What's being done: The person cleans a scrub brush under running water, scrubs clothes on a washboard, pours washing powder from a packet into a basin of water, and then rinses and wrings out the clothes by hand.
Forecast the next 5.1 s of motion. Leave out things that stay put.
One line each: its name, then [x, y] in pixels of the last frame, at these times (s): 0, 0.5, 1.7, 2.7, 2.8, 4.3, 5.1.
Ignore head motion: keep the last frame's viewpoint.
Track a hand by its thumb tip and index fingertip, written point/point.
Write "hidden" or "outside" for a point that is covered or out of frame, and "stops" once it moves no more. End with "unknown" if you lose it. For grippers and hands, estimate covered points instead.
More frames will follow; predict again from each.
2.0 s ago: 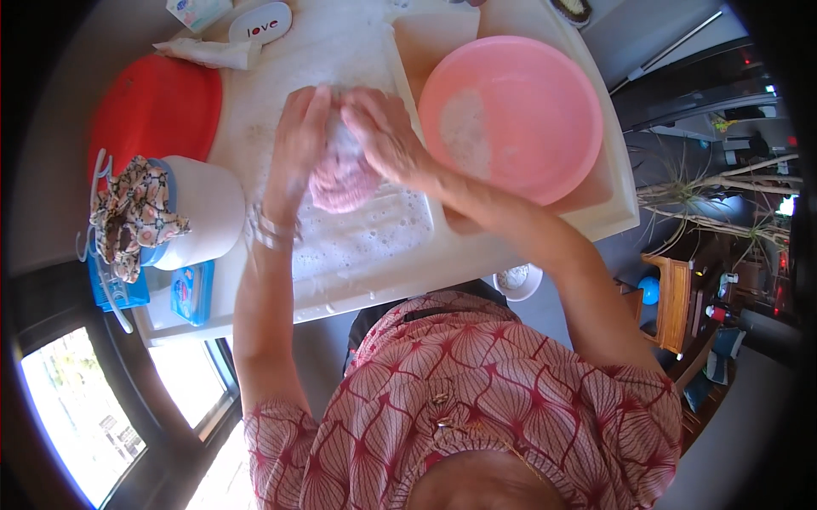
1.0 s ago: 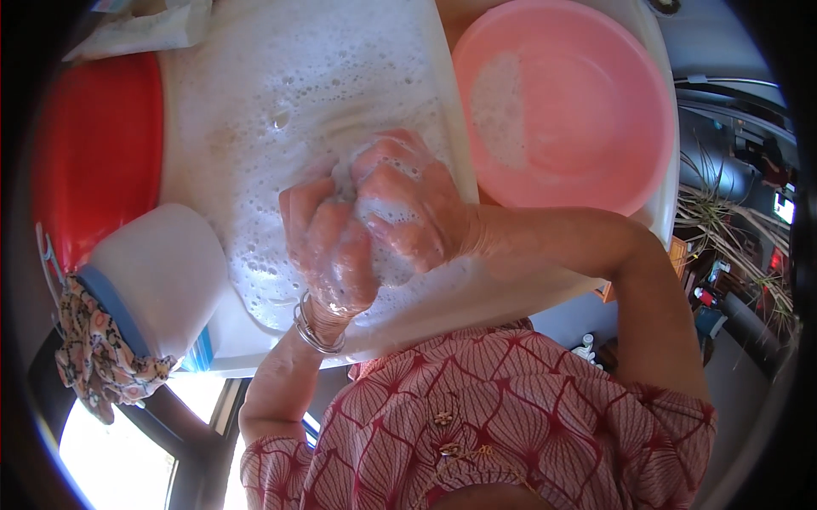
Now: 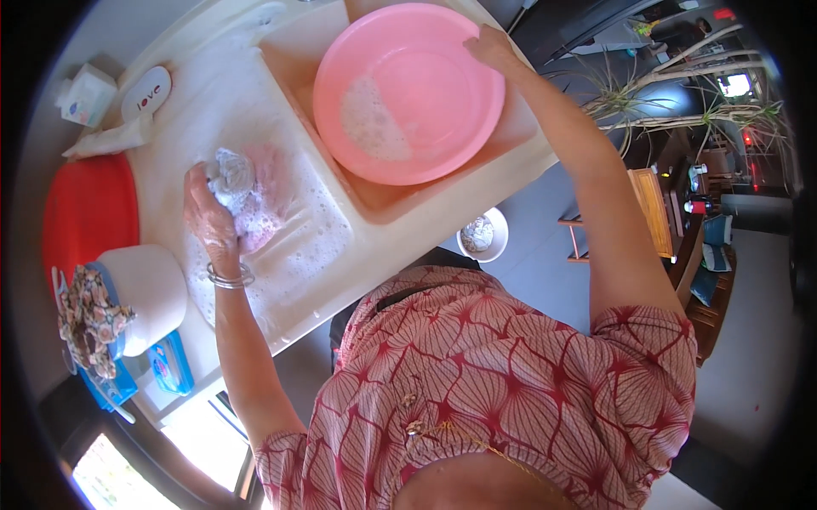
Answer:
bundle of pink and pale blue clothes: [248, 198] [244, 212] [262, 191] [417, 102] [417, 102] [395, 72] [370, 30]
pink plastic basin: [408, 94] [426, 72] [415, 100] stops
left hand: [207, 180]/[202, 166] [201, 180]/[204, 168] [226, 200]/[208, 191] [390, 64]/[397, 60] [410, 59]/[414, 60] [375, 116]/[372, 114] [312, 101]/[335, 94]
right hand: [468, 41]/[477, 36] outside outside [384, 25]/[380, 38] [402, 29]/[396, 39] [372, 49]/[367, 53] [346, 52]/[322, 37]

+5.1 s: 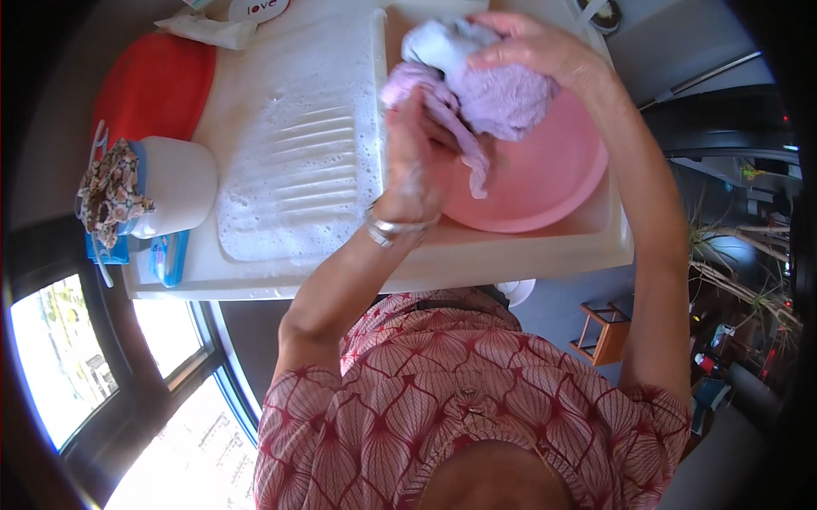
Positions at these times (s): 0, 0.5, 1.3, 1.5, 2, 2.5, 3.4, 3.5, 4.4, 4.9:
bundle of pink and pale blue clothes: [466, 92] [237, 204] [199, 211] [237, 187] [237, 194] [211, 219] [256, 208] [269, 202] [267, 188] [237, 188]
left hand: [396, 99]/[422, 102] [254, 162]/[251, 154] [275, 131]/[275, 122] [291, 133]/[285, 117] [291, 170]/[277, 147] [286, 186]/[275, 167] [313, 232]/[298, 218] [315, 235]/[303, 226] [292, 191]/[276, 172] [223, 112]/[277, 113]
right hand: [449, 68]/[433, 38] [265, 142]/[261, 123] [293, 140]/[286, 123] [296, 129]/[290, 117] [293, 166]/[287, 149] [300, 175]/[291, 162] [301, 238]/[303, 221] [302, 232]/[302, 214] [270, 183]/[267, 169] [325, 64]/[297, 91]

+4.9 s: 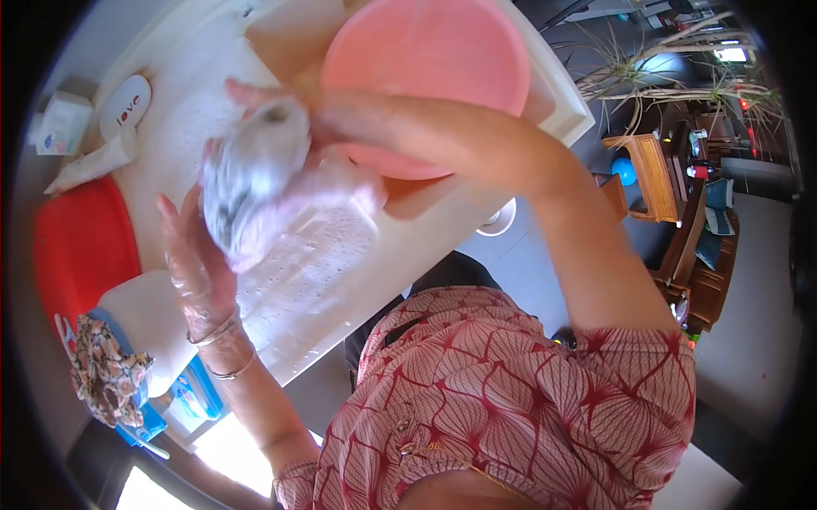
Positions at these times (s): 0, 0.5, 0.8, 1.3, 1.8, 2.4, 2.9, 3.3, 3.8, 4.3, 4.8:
bundle of pink and pale blue clothes: [271, 178] [376, 94] [388, 138] [390, 109] [383, 128] [374, 99] [389, 117] [385, 84] [386, 121] [396, 53] [245, 194]
left hand: [166, 186]/[220, 159] [373, 105]/[372, 100] [394, 132]/[392, 127] [346, 106]/[358, 98] [412, 160]/[391, 129] [318, 97]/[325, 95] [436, 171]/[435, 145] [341, 99]/[346, 92] [340, 111]/[346, 119] [347, 40]/[370, 44] [230, 220]/[226, 203]
right hand: [244, 87]/[229, 128] [376, 33]/[369, 50] [358, 100]/[352, 86] [352, 80]/[355, 84] [372, 120]/[354, 118] [306, 65]/[298, 74] [361, 130]/[349, 109] [349, 60]/[334, 60] [379, 107]/[355, 84] [372, 31]/[351, 37] [229, 180]/[177, 154]

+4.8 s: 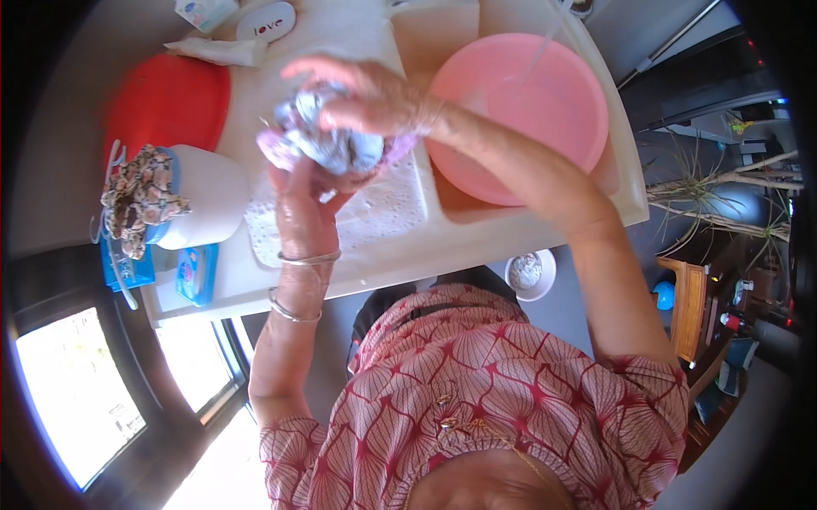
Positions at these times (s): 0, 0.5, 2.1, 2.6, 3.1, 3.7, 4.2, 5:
bundle of pink and pale blue clothes: [332, 134] [338, 165] [346, 170] [341, 154] [333, 142] [335, 183] [329, 180] [311, 152]
left hand: [311, 145]/[313, 134] [315, 132]/[315, 130] [344, 163]/[331, 140] [336, 139]/[332, 126] [296, 109]/[302, 107] [354, 200]/[336, 180] [348, 216]/[338, 198] [317, 152]/[304, 152]
right hand: [326, 116]/[296, 77] [337, 157]/[329, 139] [343, 153]/[341, 142] [342, 132]/[338, 125] [329, 108]/[333, 95] [353, 197]/[346, 185] [331, 196]/[328, 170] [309, 171]/[306, 140]

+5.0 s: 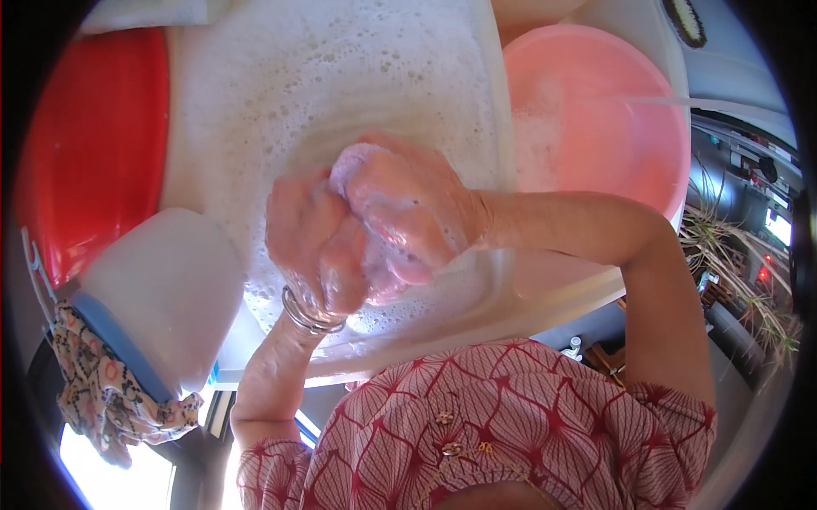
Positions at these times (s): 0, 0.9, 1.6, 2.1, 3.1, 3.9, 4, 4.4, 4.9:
bundle of pink and pale blue clothes: [368, 223] [623, 202] [505, 137] [542, 74] [545, 181] [522, 139] [506, 146] [534, 107] [510, 114]
left hand: [377, 220]/[355, 225] [591, 194]/[585, 177] [515, 171]/[503, 169] [505, 130]/[509, 130] [584, 225]/[586, 210] [513, 126]/[493, 94] [499, 125]/[479, 106] [513, 80]/[501, 76] [497, 88]/[483, 88]
right hand: [360, 249]/[364, 212] [643, 140]/[604, 137] [505, 88]/[498, 65] [613, 63]/[596, 57] [504, 70]/[496, 60] [521, 104]/[505, 82] [502, 103]/[487, 77] [552, 56]/[537, 34] [521, 113]/[507, 80]

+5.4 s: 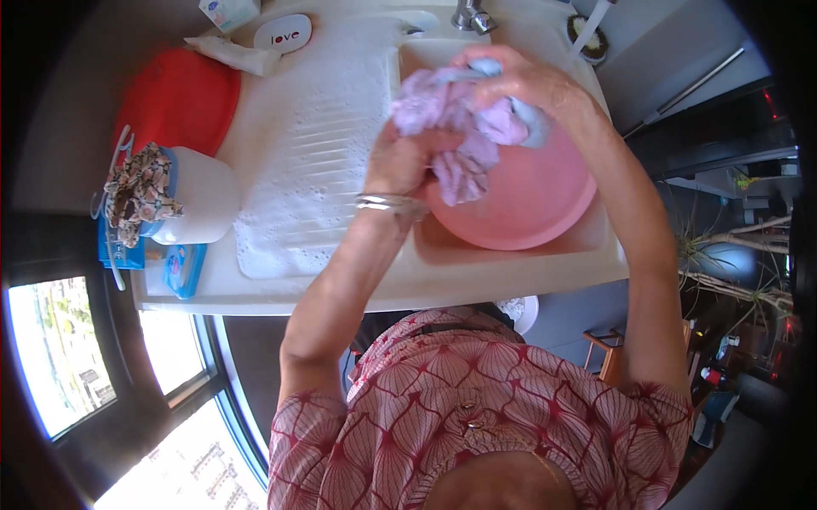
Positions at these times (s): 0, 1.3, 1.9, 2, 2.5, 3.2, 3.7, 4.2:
bundle of pink and pale blue clothes: [462, 125] [305, 167] [305, 160] [318, 161] stops
white washing powder packet: [236, 56] [218, 53] [274, 2] outside [455, 121] [540, 173] [614, 139] [630, 134]
white oval "love" scrub brush: [283, 34] [283, 34] [283, 34] [283, 34] [287, 40] [362, 19] [409, 73] [445, 99]
left hand: [455, 140]/[453, 115] [305, 180]/[306, 148] [307, 163]/[304, 139] [306, 122]/[299, 97] [277, 37]/[275, 24] [338, 11]/[331, 11] [389, 65]/[388, 65] [430, 96]/[425, 81]
right hand: [477, 99]/[460, 75] [257, 59]/[256, 51] [307, 14]/[315, 6] [353, 19]/[363, 10] [545, 161]/[524, 133] [578, 175]/[576, 147] [565, 145]/[572, 128] [582, 139]/[584, 126]

